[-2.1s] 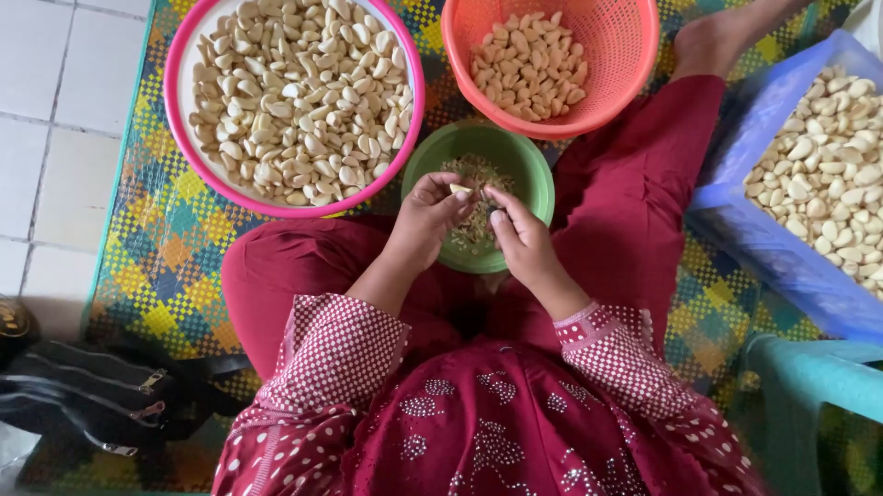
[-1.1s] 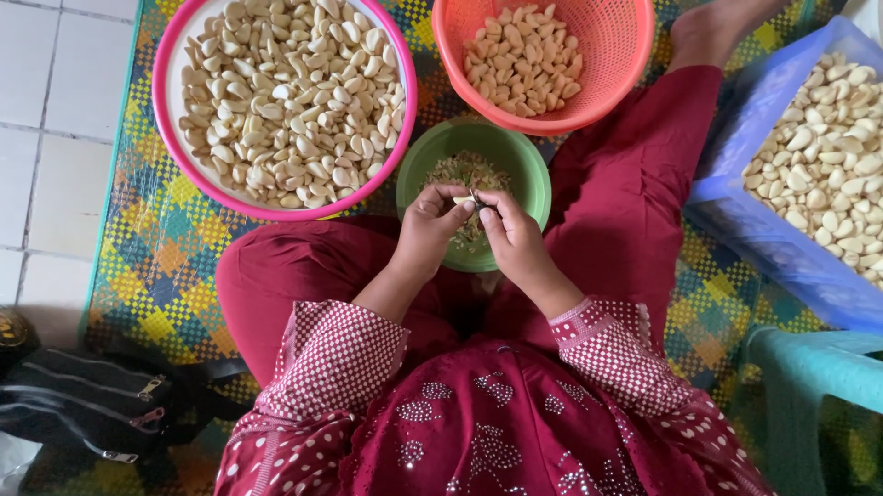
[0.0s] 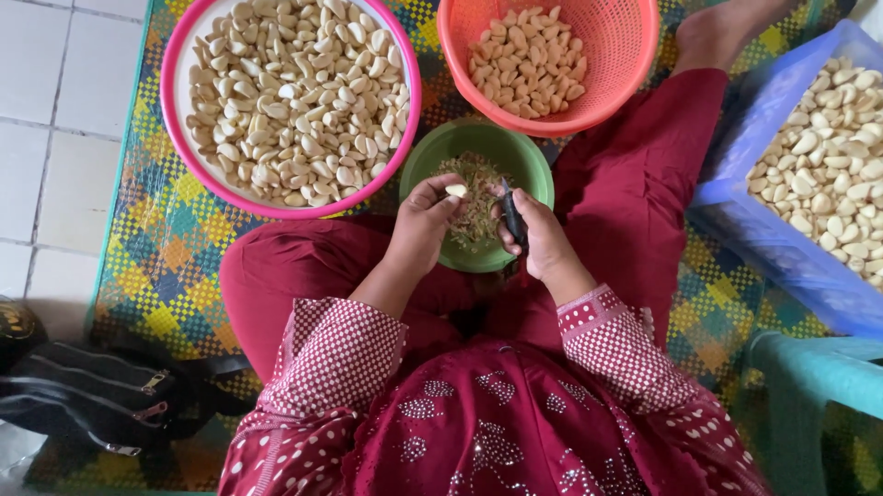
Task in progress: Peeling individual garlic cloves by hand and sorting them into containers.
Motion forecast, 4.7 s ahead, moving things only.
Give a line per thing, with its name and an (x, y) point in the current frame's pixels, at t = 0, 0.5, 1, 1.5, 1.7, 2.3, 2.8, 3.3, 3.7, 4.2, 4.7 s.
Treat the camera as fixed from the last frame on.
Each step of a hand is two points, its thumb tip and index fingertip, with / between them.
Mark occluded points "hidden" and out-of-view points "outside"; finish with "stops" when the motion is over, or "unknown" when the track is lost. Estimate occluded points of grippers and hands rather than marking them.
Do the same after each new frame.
small snips with black and red handles: (513, 220) (511, 221) (518, 232) (531, 237) (578, 215) (578, 201) (574, 199) (575, 203) (575, 197) (502, 226) (498, 224)
garlic clove: hidden hidden hidden hidden hidden hidden hidden (341, 115) (433, 185) (456, 192) (463, 193)
left hand: (456, 198)/(456, 177) (489, 89)/(494, 35) (465, 218)/(504, 192) (465, 232)/(485, 185) (450, 213)/(460, 166) (344, 85)/(345, 74) (344, 111)/(349, 97) (330, 116)/(334, 88) (427, 192)/(432, 159) (448, 190)/(451, 180) (456, 185)/(469, 183)
right hand: (513, 189)/(493, 191) (504, 204)/(478, 190) (504, 210)/(501, 203) (524, 211)/(512, 186) (557, 194)/(552, 168) (556, 186)/(551, 170) (553, 184)/(549, 169) (554, 187)/(551, 172) (557, 180)/(555, 166) (499, 190)/(484, 168) (496, 208)/(487, 190)

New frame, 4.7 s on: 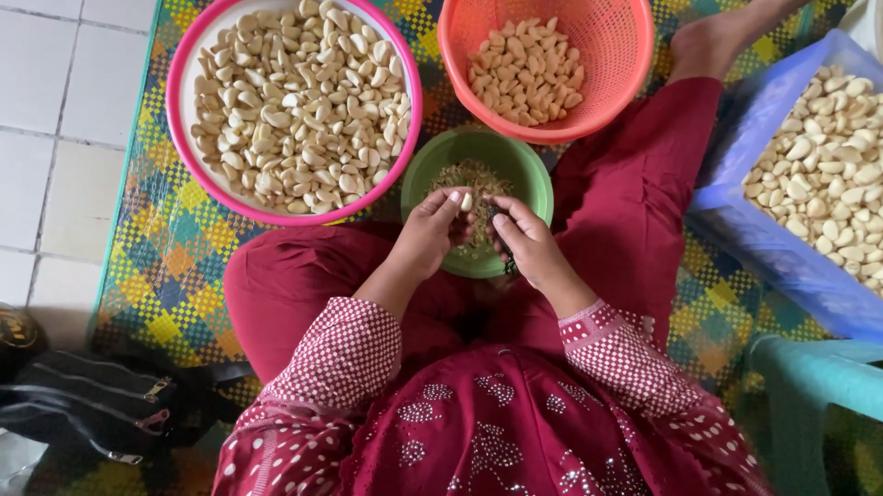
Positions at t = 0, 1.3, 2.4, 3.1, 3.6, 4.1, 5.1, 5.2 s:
left hand: (458, 194)/(471, 191) (328, 110)/(333, 90) (464, 212)/(467, 202) (470, 213)/(470, 202) stops

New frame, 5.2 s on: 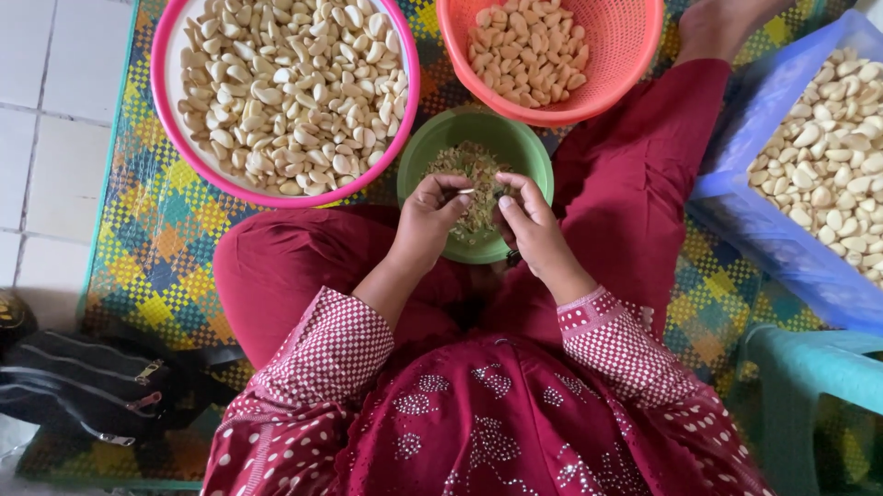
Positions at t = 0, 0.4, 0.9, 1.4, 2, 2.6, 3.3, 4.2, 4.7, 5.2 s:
small snips with black and red handles: (504, 215) (512, 215) (503, 218) (505, 213) (505, 213) (486, 210) (489, 210) (500, 225) stops
garlic clove: (466, 192) (504, 95) hidden hidden hidden hidden hidden hidden hidden hidden
garlic clove: hidden hidden hidden (324, 98) (450, 172) (472, 183) stops
left hand: (468, 197)/(466, 180) (494, 92)/(498, 83) (314, 130)/(301, 102) (328, 103)/(331, 95) (443, 177)/(455, 154) (470, 195)/(473, 165) stops
right hand: (504, 198)/(498, 178) (511, 192)/(501, 175) (497, 192)/(489, 178) (503, 195)/(496, 183) (506, 194)/(495, 178) (489, 211)/(481, 178) (490, 216)/(481, 186) (496, 205)/(481, 181) stops

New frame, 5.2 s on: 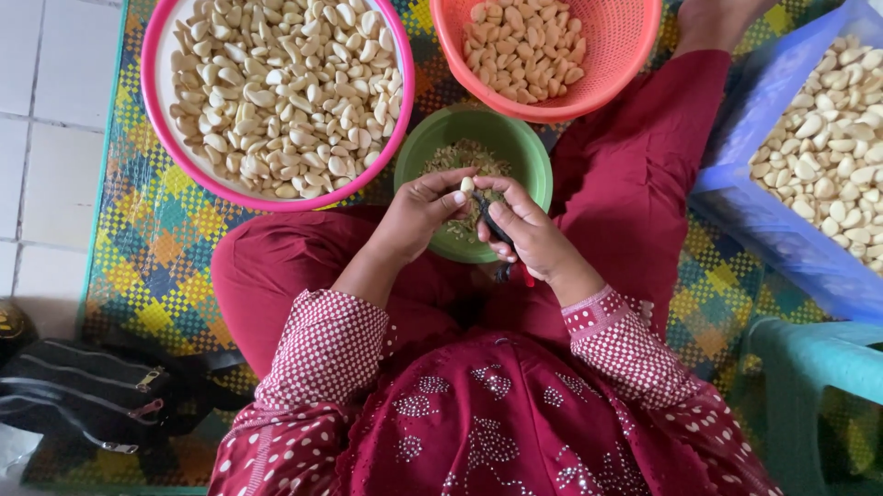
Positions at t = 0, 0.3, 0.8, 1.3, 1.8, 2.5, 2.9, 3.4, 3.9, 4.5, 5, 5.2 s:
small snips with black and red handles: (494, 225) (494, 225) (493, 221) (487, 217) (484, 209) (492, 212) (503, 204) stops
left hand: (465, 195)/(469, 167) (464, 195)/(468, 167) (465, 188)/(467, 162) (465, 190)/(465, 165) (465, 191)/(460, 165) (462, 188)/(461, 166) (458, 183)/(458, 159) (474, 86)/(465, 36) (283, 105)/(261, 77) (310, 86)/(282, 55) (402, 107)/(383, 66) (297, 101)/(294, 78)
right hand: (493, 204)/(477, 182) (491, 204)/(477, 183) (492, 202)/(477, 176) (485, 204)/(469, 171) (483, 205)/(468, 178) (495, 198)/(476, 173) (506, 189)/(494, 177) (495, 195)/(491, 189) (489, 197)/(489, 175) stops

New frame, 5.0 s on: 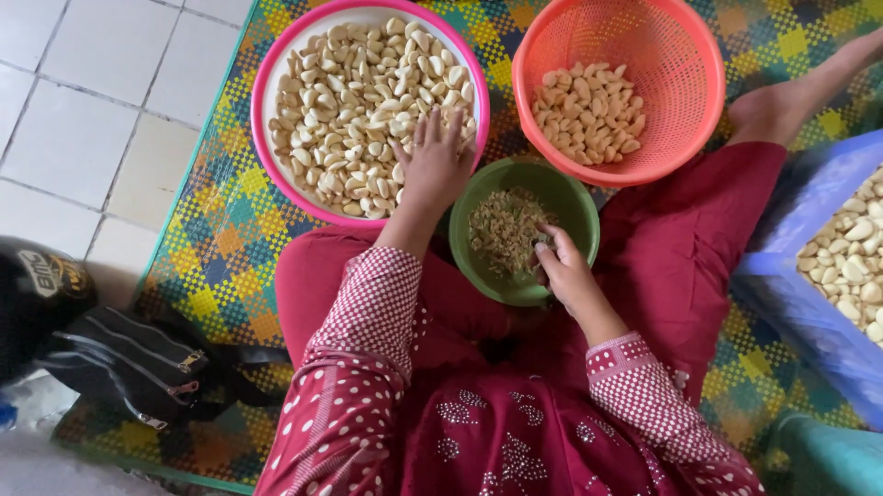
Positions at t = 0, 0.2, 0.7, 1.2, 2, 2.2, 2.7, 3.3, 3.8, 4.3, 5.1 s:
small snips with black and red handles: (544, 251) (546, 252) (542, 257) (545, 254) (549, 250) (546, 249) (543, 244) (549, 251) (550, 254) (545, 251) (569, 256)
garlic clove: hidden hidden hidden hidden hidden hidden hidden hidden hidden (436, 149) (543, 241)
garlic clove: hidden hidden hidden hidden hidden hidden hidden hidden hidden (432, 164) (530, 249)
left hand: (473, 151)/(462, 112) (377, 130)/(379, 110) (357, 155)/(348, 148) (349, 143)/(341, 140) (504, 228)/(512, 187) (502, 226)/(517, 199) (502, 217)/(523, 200) (405, 145)/(403, 111) (372, 145)/(375, 135) (422, 154)/(434, 144) (532, 233)/(542, 234)

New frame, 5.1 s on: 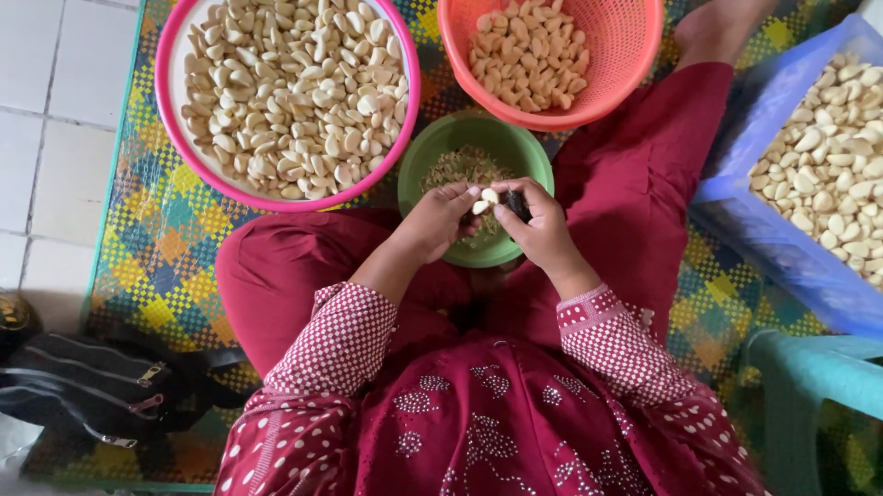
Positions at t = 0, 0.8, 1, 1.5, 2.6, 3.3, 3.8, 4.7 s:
small snips with black and red handles: (516, 207) (534, 162) (507, 186) (507, 190) (496, 212) (494, 212) (489, 213) (485, 205)
garlic clove: (480, 207) (480, 182) (482, 177) (481, 176) (476, 175) (477, 178) (474, 174) (469, 179)
left hand: (479, 189)/(491, 189) (471, 190)/(476, 170) (475, 185)/(478, 167) (481, 183)/(486, 161) (475, 182)/(479, 162) (477, 186)/(482, 166) (473, 184)/(475, 162) (467, 184)/(469, 161)
right hand: (493, 205)/(492, 186) (512, 162)/(519, 139) (487, 185)/(487, 164) (491, 190)/(491, 172) (501, 192)/(486, 170) (500, 192)/(489, 176) (491, 195)/(482, 166) (484, 198)/(476, 171)

